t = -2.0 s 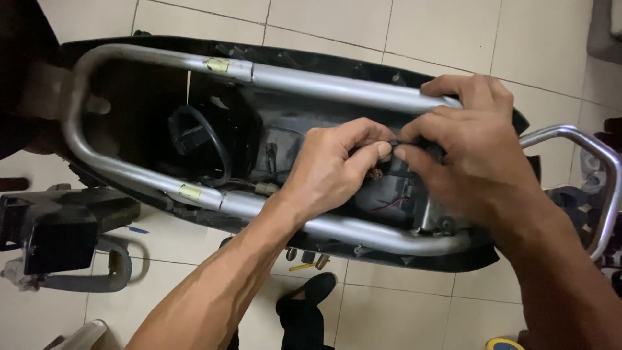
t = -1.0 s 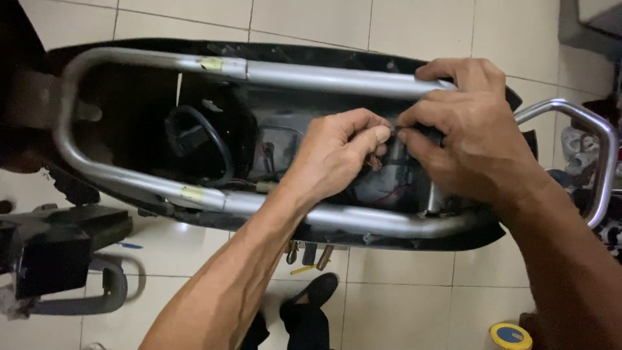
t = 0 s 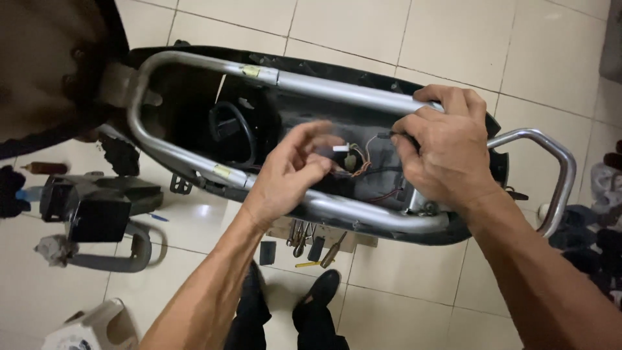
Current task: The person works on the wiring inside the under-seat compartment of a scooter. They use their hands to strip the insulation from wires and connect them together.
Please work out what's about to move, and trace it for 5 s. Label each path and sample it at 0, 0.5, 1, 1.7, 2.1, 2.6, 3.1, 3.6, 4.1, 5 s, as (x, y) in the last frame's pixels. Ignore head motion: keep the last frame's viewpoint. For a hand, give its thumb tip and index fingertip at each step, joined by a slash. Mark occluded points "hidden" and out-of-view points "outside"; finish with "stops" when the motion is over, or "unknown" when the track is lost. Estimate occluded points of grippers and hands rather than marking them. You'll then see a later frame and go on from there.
bundle of thin wires with white connectors: (362, 156) (362, 149) (364, 149) (346, 160) (350, 163) (352, 161) (353, 166) stops
left hand: (330, 164)/(332, 129) (335, 166)/(343, 146) (335, 165)/(342, 138) (335, 170)/(340, 134) (342, 172)/(344, 139) (342, 170)/(346, 145) (346, 182)/(356, 163) (349, 181)/(354, 167) (347, 187)/(349, 182) (343, 181)/(345, 181)
right hand: (396, 140)/(398, 131) (396, 140)/(397, 131) (398, 143)/(397, 134) (354, 184)/(351, 160) (359, 172)/(360, 169) (359, 167)/(356, 159) (363, 172)/(362, 167) (362, 171)/(356, 167) (362, 179)/(359, 178) (361, 177)/(357, 172)

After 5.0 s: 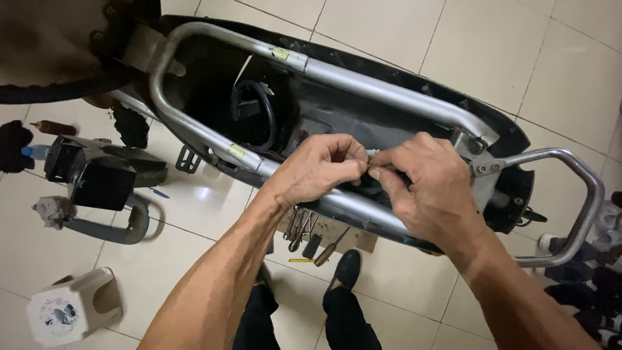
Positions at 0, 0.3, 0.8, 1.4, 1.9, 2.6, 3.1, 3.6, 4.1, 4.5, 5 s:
left hand: (357, 174)/(360, 174) (352, 167)/(358, 170) (352, 166)/(357, 169) (363, 155)/(360, 173) (365, 160)/(364, 175) (369, 157)/(366, 172) (363, 161)/(374, 156) (361, 162)/(370, 156) (358, 160)/(367, 153) (358, 160)/(366, 151) (357, 158)/(361, 156)
right hand: (377, 172)/(372, 166) (370, 161)/(369, 165) (370, 164)/(366, 164) (380, 159)/(375, 156) (381, 156)/(378, 157) (385, 158)/(381, 159) (388, 154)/(383, 160) (378, 158)/(375, 154) stops

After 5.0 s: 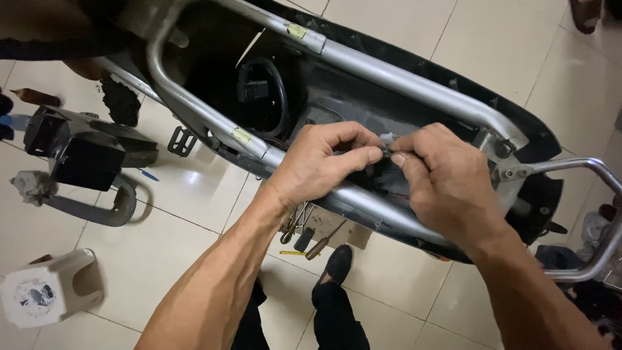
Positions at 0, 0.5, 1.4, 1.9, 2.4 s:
bundle of thin wires with white connectors: (387, 150) (386, 143) (400, 139) (407, 154) (407, 154)
left hand: (377, 154)/(381, 152) (363, 136)/(367, 137) (357, 127)/(370, 125) (363, 129)/(368, 134) (366, 125)/(371, 135)
right hand: (400, 157)/(393, 154) (401, 148)/(395, 147) (418, 136)/(404, 125) (462, 119)/(460, 100) (433, 154)/(441, 139)

